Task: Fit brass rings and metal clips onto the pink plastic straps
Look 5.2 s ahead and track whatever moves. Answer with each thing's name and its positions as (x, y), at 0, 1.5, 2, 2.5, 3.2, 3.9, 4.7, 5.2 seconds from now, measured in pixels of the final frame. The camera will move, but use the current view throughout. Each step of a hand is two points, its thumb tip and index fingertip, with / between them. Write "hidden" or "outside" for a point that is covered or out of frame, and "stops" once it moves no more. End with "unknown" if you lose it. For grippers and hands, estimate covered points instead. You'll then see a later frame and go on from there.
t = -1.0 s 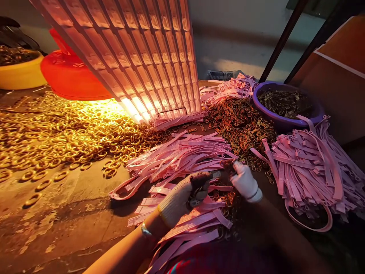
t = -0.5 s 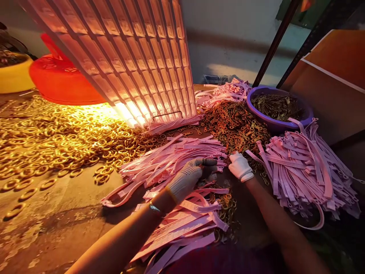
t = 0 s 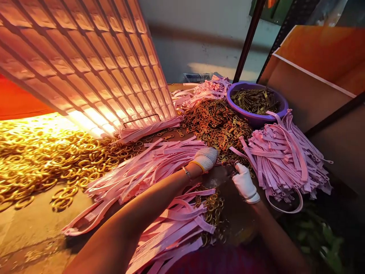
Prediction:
handful of brass rings: hidden hidden hidden hidden (171, 209) (173, 210) (170, 224) (172, 222)
handful of metal clips: hidden (213, 186) (225, 182) (226, 195) (210, 199) (188, 203) (195, 192) (196, 200)
left hand: (220, 159)/(217, 155) (202, 194)/(205, 199) (215, 189)/(214, 192) (212, 198)/(212, 202) (174, 184)/(187, 186) (180, 191)/(185, 187) (184, 199)/(186, 202) (180, 196)/(186, 190)
right hand: (231, 172)/(228, 172) (221, 191)/(214, 192) (228, 191)/(217, 180) (228, 196)/(221, 190) (218, 152)/(215, 153) (179, 214)/(172, 201) (186, 189)/(186, 176) (186, 204)/(182, 186)

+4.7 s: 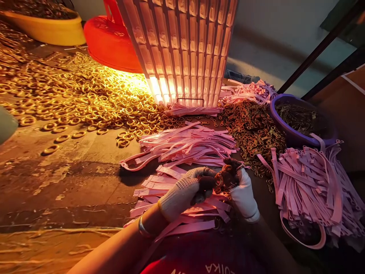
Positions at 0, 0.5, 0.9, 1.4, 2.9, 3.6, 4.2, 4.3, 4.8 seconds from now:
handful of brass rings: (202, 195) (202, 194) (202, 195) hidden hidden (203, 186) (193, 201) (191, 195) hidden
handful of metal clips: (228, 179) (228, 186) (228, 187) (240, 185) (219, 188) (237, 174) (250, 222) (253, 236) (228, 191)
pink plastic strap: hidden hidden hidden hidden hidden (218, 153) (214, 191) (217, 198) (199, 230)
left hand: (219, 180)/(217, 183) (214, 176)/(218, 173) (217, 179)/(222, 178) (204, 170)/(205, 164) (217, 189)/(214, 193) (216, 176)/(217, 175) (210, 181)/(216, 180) (207, 175)/(213, 172) (211, 184)/(204, 197)
right hand: (223, 173)/(223, 162) (218, 185)/(219, 169) (216, 191)/(217, 171) (226, 190)/(226, 176) (219, 197)/(219, 193) (234, 167)/(229, 171) unknown

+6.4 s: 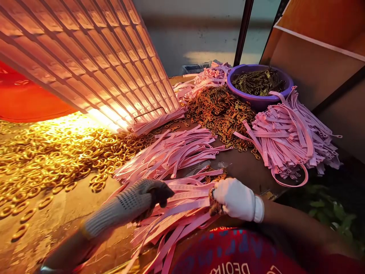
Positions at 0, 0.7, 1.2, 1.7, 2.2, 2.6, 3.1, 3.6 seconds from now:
handful of brass rings: hidden (187, 187) (186, 188) (177, 194) hidden hidden hidden hidden
handful of metal clips: hidden hidden (199, 174) (198, 180) (201, 179) (196, 182) (197, 176) (199, 170)
left hand: (166, 195)/(165, 193) (190, 172)/(194, 168) (185, 171)/(189, 165) (185, 184)/(190, 177) (191, 182)/(193, 186) (185, 179)/(184, 193) (186, 168)/(187, 174) (167, 131)/(165, 132)
right hand: (218, 201)/(217, 198) (219, 130)/(214, 129) (194, 182)/(185, 172) (186, 179)/(192, 175) (193, 180)/(193, 178) (197, 187)/(200, 187) (191, 185)/(194, 185) (199, 176)/(192, 174)

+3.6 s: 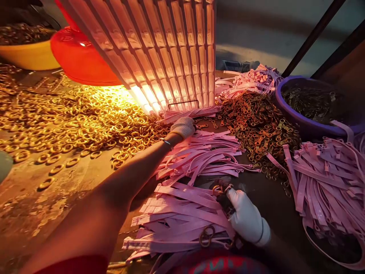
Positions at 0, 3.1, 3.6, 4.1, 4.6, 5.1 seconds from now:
handful of brass rings: hidden hidden hidden (177, 237) (195, 234) hidden
handful of metal clips: (224, 192) hidden hidden (227, 214) (226, 211) (217, 204)

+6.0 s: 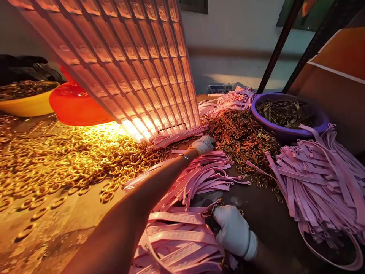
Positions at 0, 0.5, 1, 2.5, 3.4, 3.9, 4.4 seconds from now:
handful of brass rings: hidden hidden hidden hidden (183, 271) outside hidden
handful of metal clips: (212, 213) hidden hidden hidden (230, 191) (225, 243) (225, 248)
right hand: (209, 219)/(211, 224) (180, 208)/(175, 200) (186, 212)/(174, 204) (241, 228)/(237, 220) (225, 198)/(217, 189) (223, 253)/(206, 241) (221, 259)/(205, 247)

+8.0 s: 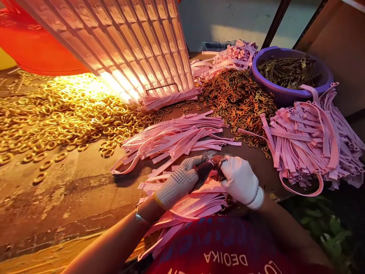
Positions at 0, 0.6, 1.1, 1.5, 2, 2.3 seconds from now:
handful of brass rings: hidden hidden hidden (180, 187) (181, 188) (185, 193)
handful of metal clips: (221, 165) (217, 174) (218, 161) (219, 150) (220, 138) (206, 170)
pink plastic strap: (168, 164) (186, 166) (189, 173) hidden hidden hidden
left hand: (213, 163)/(209, 173) (211, 178)/(212, 184) (164, 188)/(167, 182) (182, 169)/(190, 169) (189, 171)/(191, 165) (195, 172)/(194, 166)
right hand: (223, 171)/(220, 170) (222, 180)/(219, 180) (230, 171)/(227, 166) (227, 124)/(223, 123) (215, 140)/(212, 138) (199, 178)/(192, 165)

